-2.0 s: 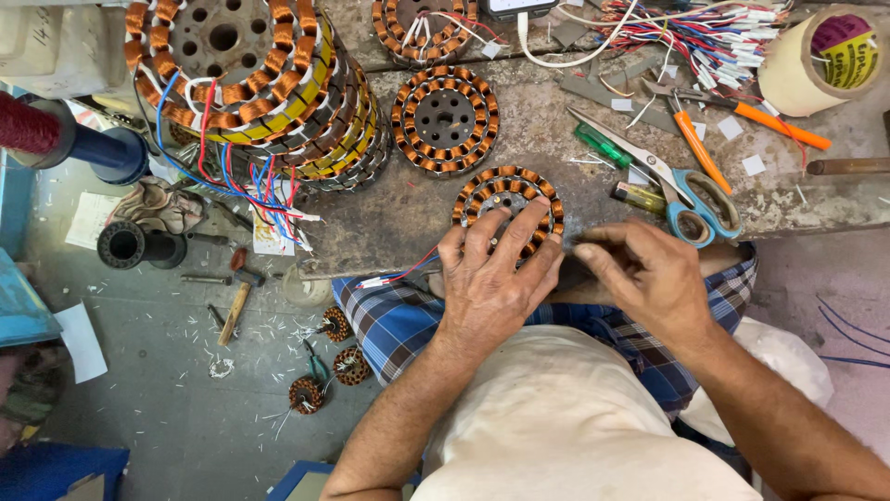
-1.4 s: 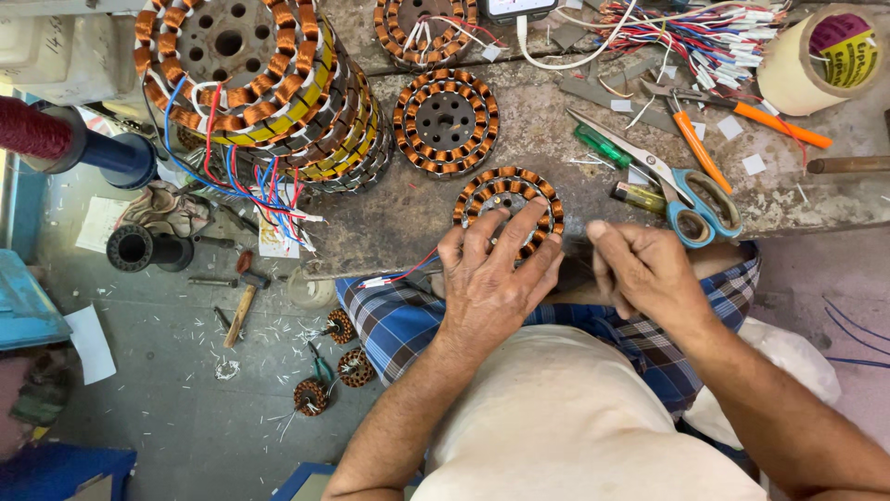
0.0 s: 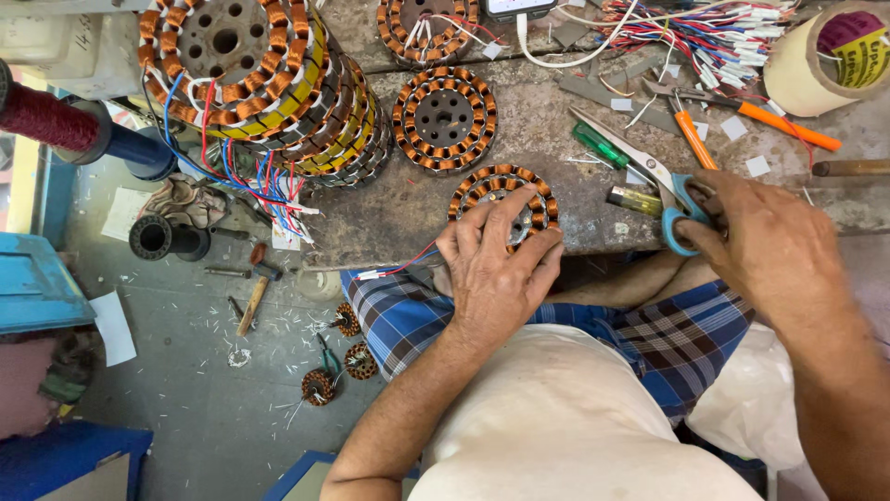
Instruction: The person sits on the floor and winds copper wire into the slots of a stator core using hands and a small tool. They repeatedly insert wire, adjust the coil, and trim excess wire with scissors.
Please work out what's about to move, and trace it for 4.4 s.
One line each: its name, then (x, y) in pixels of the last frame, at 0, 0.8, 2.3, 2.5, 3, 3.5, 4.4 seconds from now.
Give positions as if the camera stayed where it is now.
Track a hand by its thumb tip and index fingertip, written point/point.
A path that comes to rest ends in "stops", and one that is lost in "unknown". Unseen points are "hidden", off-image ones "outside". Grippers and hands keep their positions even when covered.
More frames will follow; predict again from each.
blue-handled scissors: (665, 182) (603, 303) (649, 195) stops
left hand: (557, 256)/(555, 239) (557, 255)/(555, 240) (534, 248)/(520, 233) (532, 245)/(519, 238) (520, 235)/(509, 235) (493, 234)/(487, 229) (529, 236)/(524, 223)
right hand: (679, 230)/(703, 177) (589, 366)/(603, 290) (621, 245)/(619, 197) (603, 245)/(602, 203) (572, 246)/(568, 208) (532, 234)/(535, 220) (555, 204)/(553, 188)

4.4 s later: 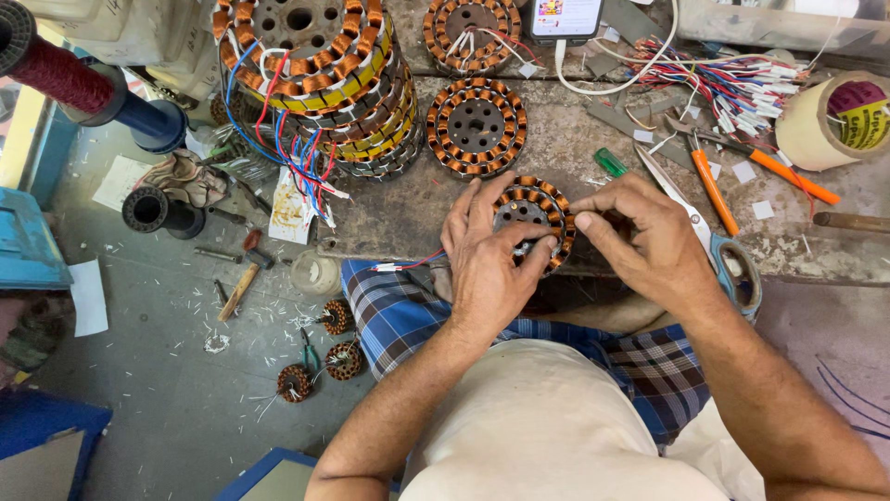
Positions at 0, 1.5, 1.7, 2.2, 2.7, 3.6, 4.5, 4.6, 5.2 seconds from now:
right hand: (581, 221)/(580, 207) (580, 251)/(573, 229) (573, 246)/(581, 247) (598, 261)/(572, 233) (578, 223)/(586, 259) (593, 262)/(591, 237) (577, 248)/(587, 238) (581, 232)/(589, 261) (586, 240)/(599, 260)

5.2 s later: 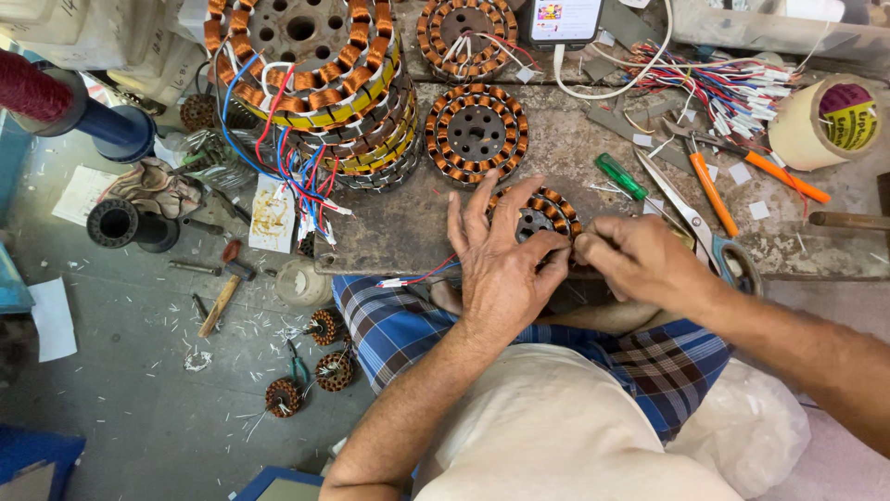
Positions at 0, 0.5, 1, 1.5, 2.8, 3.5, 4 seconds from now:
right hand: (583, 245)/(595, 264) (578, 258)/(586, 243) (579, 249)/(585, 231) (578, 254)/(589, 245) (581, 238)/(613, 255) (577, 254)/(583, 240) (577, 244)/(608, 252)

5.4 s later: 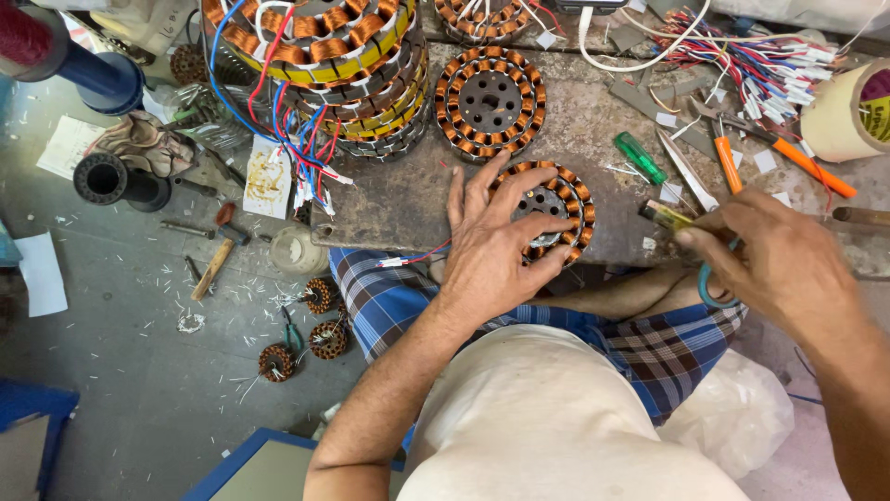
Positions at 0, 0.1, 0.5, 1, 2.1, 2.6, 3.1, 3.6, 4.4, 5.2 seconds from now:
copper-wound stator core with lead wires: (544, 212) (543, 211) (538, 213) (537, 215) (539, 214) (540, 222) (540, 222) (544, 221) (594, 295) (567, 317)
blue-handled scissors: (715, 212) (716, 216) (707, 222) (662, 265) (693, 254) (699, 206) (710, 221) stops
left hand: (567, 259)/(565, 233) (566, 251)/(565, 232) (562, 243)/(560, 233) (565, 240)/(557, 233) (569, 238)/(560, 224) (455, 222)/(443, 175) (527, 302)/(508, 195) (553, 300)/(534, 159) (498, 321)/(590, 243) (480, 314)/(558, 280)
right hand: (686, 243)/(711, 241) (700, 261)/(710, 237) (704, 288)/(728, 228) (668, 333)/(672, 261) (683, 312)/(701, 244) (708, 280)/(704, 212) (714, 271)/(732, 230) (710, 298)/(726, 275) (688, 309)/(721, 285) (625, 364)/(633, 337)

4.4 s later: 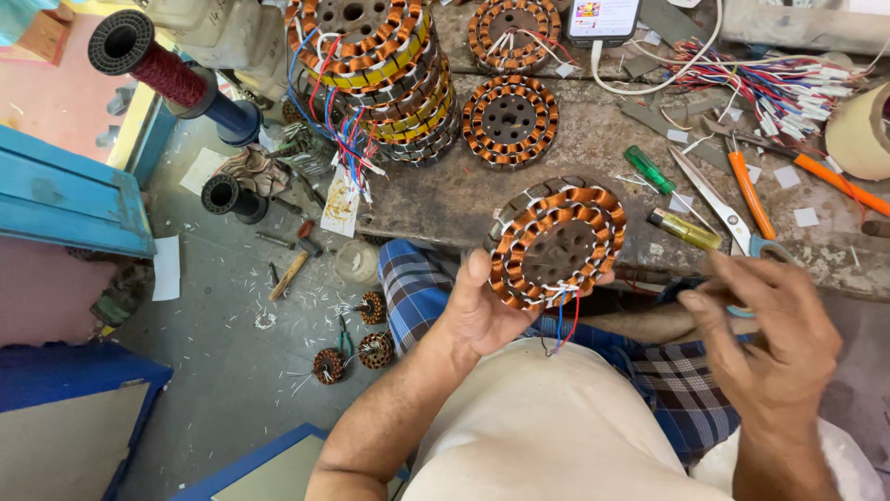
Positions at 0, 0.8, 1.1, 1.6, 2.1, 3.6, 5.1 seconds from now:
copper-wound stator core with lead wires: (559, 245) (555, 285) (561, 279) (558, 243) (611, 234) hidden (836, 95)
copper-wound stator core: (509, 120) (509, 120) (509, 120) (509, 120) (509, 120) (509, 120) (555, 196)
left hand: (471, 254)/(580, 220) (479, 276)/(565, 266) (495, 273)/(561, 264) (504, 254)/(563, 236) (549, 256)/(595, 221) (495, 200)/(498, 177) (496, 245)/(500, 231)
right hand: (691, 295)/(719, 268) (616, 337)/(617, 305) (595, 324)/(591, 302) (597, 276)/(614, 216) (569, 313)/(632, 172) (693, 174)/(786, 38) (562, 251)/(537, 116)

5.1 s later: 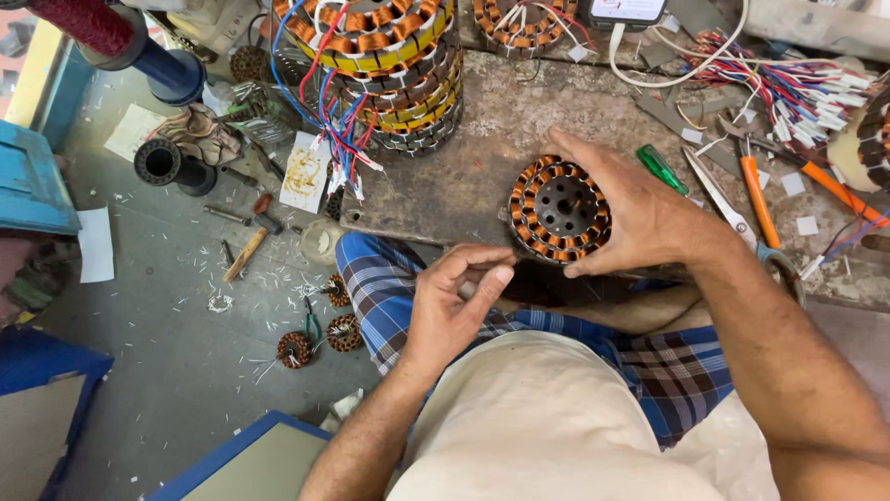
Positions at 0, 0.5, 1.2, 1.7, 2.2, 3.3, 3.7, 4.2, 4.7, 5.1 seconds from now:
left hand: (508, 274)/(510, 256) (568, 265)/(566, 238) (575, 269)/(583, 251) stops
right hand: (573, 277)/(559, 131) (625, 269)/(625, 201) (589, 267)/(601, 252) (611, 262)/(593, 267) (584, 270)/(586, 269) (587, 273)/(601, 263) (604, 263)/(592, 279) (600, 258)/(586, 289) (596, 256)/(586, 278) (595, 270)/(601, 263)

